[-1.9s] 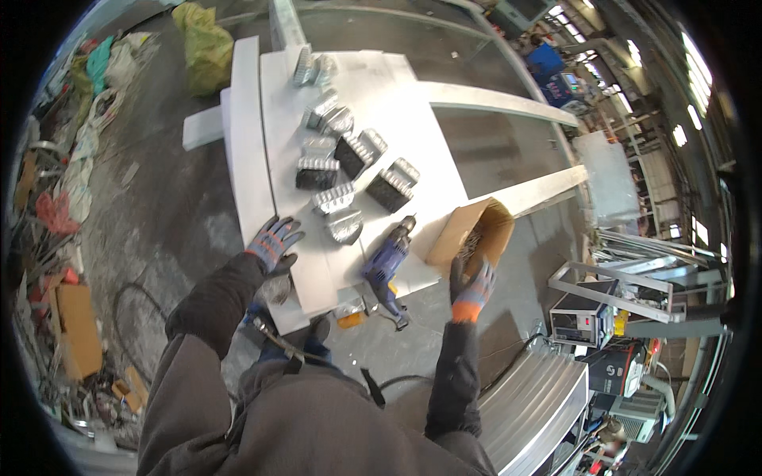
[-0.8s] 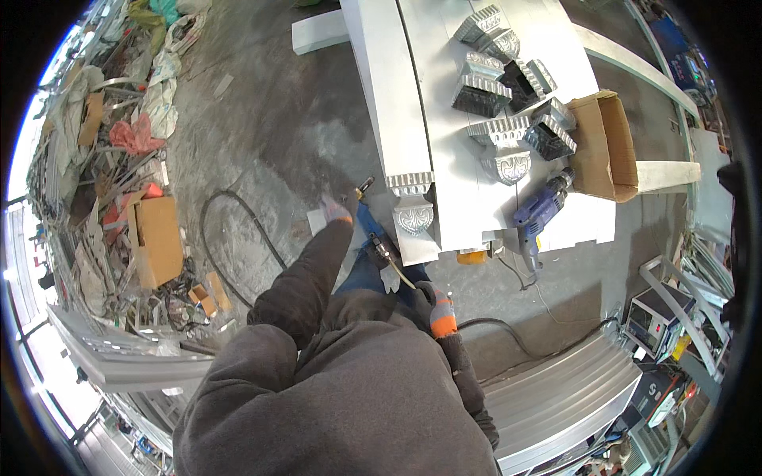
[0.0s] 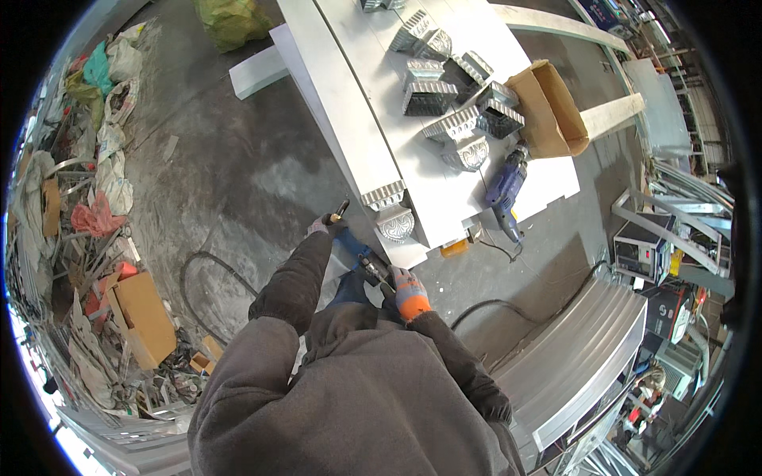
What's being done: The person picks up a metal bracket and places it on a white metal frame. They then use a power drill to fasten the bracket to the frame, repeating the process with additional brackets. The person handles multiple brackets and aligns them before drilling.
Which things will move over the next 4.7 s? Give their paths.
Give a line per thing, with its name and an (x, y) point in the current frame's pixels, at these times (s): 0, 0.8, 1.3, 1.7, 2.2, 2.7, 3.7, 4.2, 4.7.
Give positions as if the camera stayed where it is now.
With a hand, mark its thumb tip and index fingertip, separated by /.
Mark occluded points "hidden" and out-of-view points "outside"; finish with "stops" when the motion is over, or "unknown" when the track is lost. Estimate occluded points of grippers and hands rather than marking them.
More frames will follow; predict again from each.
blue and black pneumatic rivet gun: (356, 246) (530, 261) (549, 171) (559, 181) (561, 178) (554, 172) stops
long white rectangular metal tube: (387, 113) (387, 113) (387, 113) (387, 113) (387, 113) (387, 113) (387, 113) (381, 88) (375, 89)
left hand: (345, 225)/(335, 218) (508, 270)/(522, 221) (367, 255)/(365, 244) (346, 248)/(339, 241) (367, 165)/(347, 167) (372, 167)/(359, 162) (369, 169)/(356, 164) (370, 169)/(358, 165) (375, 176)/(360, 171)
right hand: (383, 287)/(393, 266) (517, 262)/(523, 249) (558, 153)/(551, 158) (561, 176)/(554, 168) (564, 164)/(557, 167) (570, 157)/(562, 161) (459, 238)/(456, 237) (449, 188)/(442, 184) (382, 245)/(408, 218)

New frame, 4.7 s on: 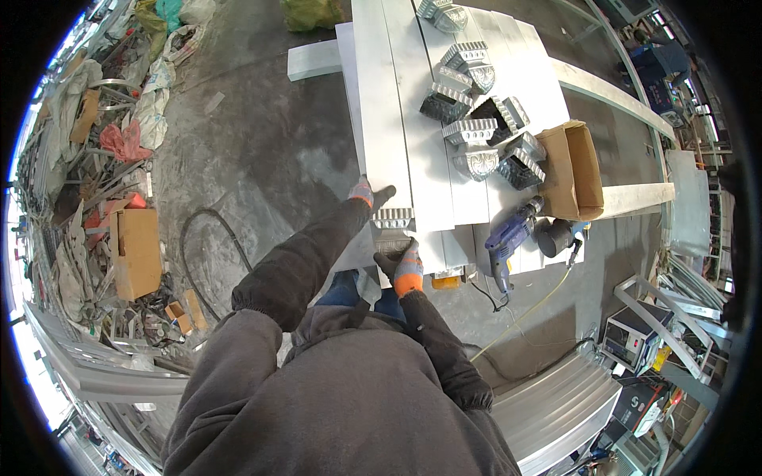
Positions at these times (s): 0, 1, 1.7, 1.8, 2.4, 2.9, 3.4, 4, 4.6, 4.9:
blue corded power drill: (510, 236) (510, 236) (510, 236) (510, 236) (510, 236) (510, 236) (510, 236) (523, 231) (440, 321) (432, 312)
ornate silver metal cap bracket: (393, 231) (402, 294) (406, 295) (404, 296) stops
long white rectangular metal tube: (380, 105) (382, 169) (379, 124) (378, 127) (378, 137) (378, 142) stops
left hand: (391, 191)/(379, 182) (375, 249)/(373, 196) (163, 92)/outside unknown
right hand: (376, 256)/(409, 239) (387, 315)/(426, 296) (406, 320)/(428, 303) (401, 318)/(425, 301) (385, 310)/(417, 293) (381, 312)/(415, 293) (463, 277)/(502, 266) (502, 257)/(525, 246) (457, 362)/(456, 357) (450, 355)/(450, 351)

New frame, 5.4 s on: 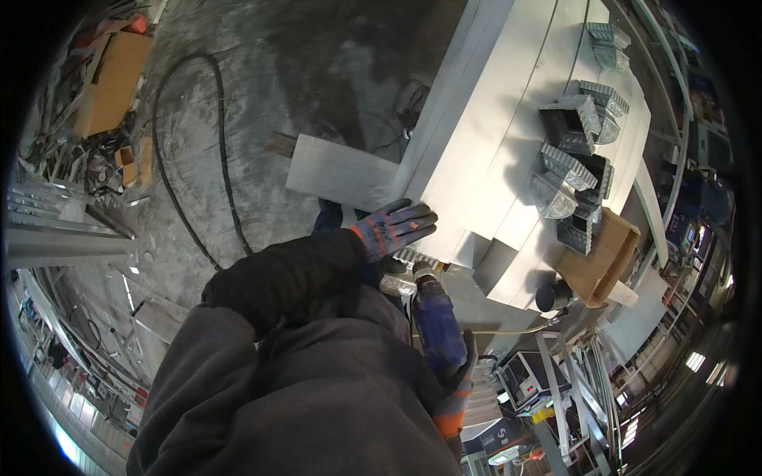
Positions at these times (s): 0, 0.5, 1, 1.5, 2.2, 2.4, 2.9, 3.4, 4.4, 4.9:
blue corded power drill: (437, 325) (436, 320) (445, 317) (440, 315) (439, 314) (437, 314) (434, 313) (430, 312) (424, 308) (434, 309)
right hand: (426, 358)/(465, 334) (421, 362)/(467, 335) (430, 370)/(483, 341) (427, 370)/(475, 341) (420, 369)/(472, 336) (419, 371)/(470, 334) (418, 371)/(466, 333) (418, 372)/(458, 331) (429, 376)/(448, 330) (432, 361)/(462, 322)

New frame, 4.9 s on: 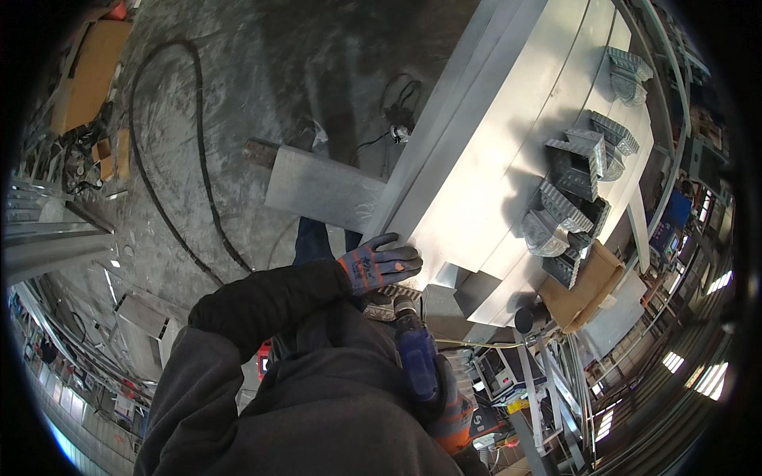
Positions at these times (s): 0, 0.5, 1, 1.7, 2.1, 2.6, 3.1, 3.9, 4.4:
blue corded power drill: (417, 355) (413, 351) (412, 352) (435, 369) (512, 311) (509, 278) (509, 292) stops
left hand: (394, 275)/(419, 270) (392, 278)/(416, 273) (391, 278)/(416, 273) (394, 273)/(416, 263) (380, 290)/(412, 257) (374, 274)/(398, 242) (370, 274)/(396, 243) (387, 280)/(405, 255) (375, 287)/(392, 267)
right hand: (412, 389)/(442, 357) (412, 399)/(439, 356) (416, 404)/(436, 363) (425, 403)/(462, 376) (504, 325)/(490, 310) (506, 291)/(503, 288) (569, 250)/(566, 245) (471, 312)/(469, 309) (406, 280)/(407, 271)

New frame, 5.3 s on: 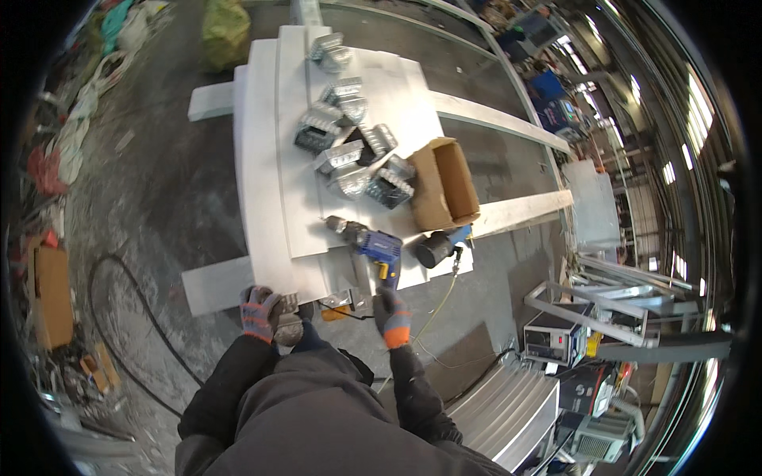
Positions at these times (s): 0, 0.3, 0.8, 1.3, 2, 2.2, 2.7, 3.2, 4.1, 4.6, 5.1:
blue and black pneumatic rivet gun: (444, 244) (444, 244) (439, 247) (391, 326) (325, 333) (326, 332) (320, 333) (326, 326) (310, 317) (389, 333) (446, 266)
left hand: (279, 306)/(276, 298) (275, 309)/(272, 302) (277, 305)/(276, 299) (280, 313)/(284, 297) (287, 314)/(293, 295) (289, 314)/(294, 295) (294, 311)/(286, 286) (292, 305)/(289, 294) (287, 305)/(287, 290) (278, 300)/(279, 294) (272, 301)/(261, 284)
right hand: (379, 296)/(382, 288) (468, 245)/(472, 242) (450, 228)/(451, 226) (383, 304)/(376, 307) (320, 317)/(325, 325) (318, 318)/(323, 323) (301, 314)/(310, 315) (295, 314)/(307, 311) (281, 316)/(294, 310) (367, 316)/(366, 305) (446, 247)/(458, 244)

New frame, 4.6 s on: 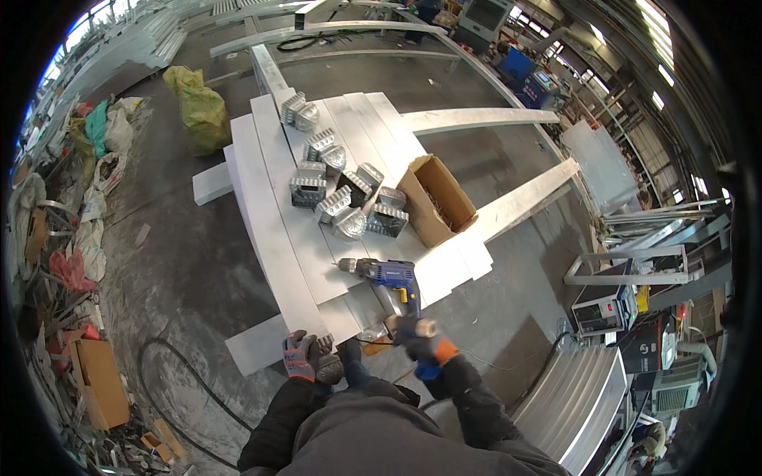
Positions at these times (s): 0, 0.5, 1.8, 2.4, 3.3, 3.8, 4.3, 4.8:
blue and black pneumatic rivet gun: (421, 350) (468, 273) (448, 254) stops
blue corded power drill: (391, 274) (391, 274) (391, 274) (391, 274) (391, 274) (393, 273) (388, 273) (360, 332)
ornate silver metal cap bracket: (326, 359) (324, 361) (322, 362) (321, 345) (323, 350) (307, 347) (307, 347) (344, 353)
left hand: (315, 345)/(314, 339) (310, 347)/(296, 334) (311, 361)/(315, 354) (339, 372)/(311, 351) (319, 350)/(295, 338) (295, 366)/(283, 343) (305, 338)/(283, 321) (340, 353)/(333, 357)
right hand: (397, 340)/(394, 330) (463, 255)/(474, 249) (462, 236)/(467, 241) (320, 341)/(334, 325) (340, 342)/(340, 344) (403, 290)/(428, 268) (404, 290)/(407, 284) (388, 357)/(402, 341)

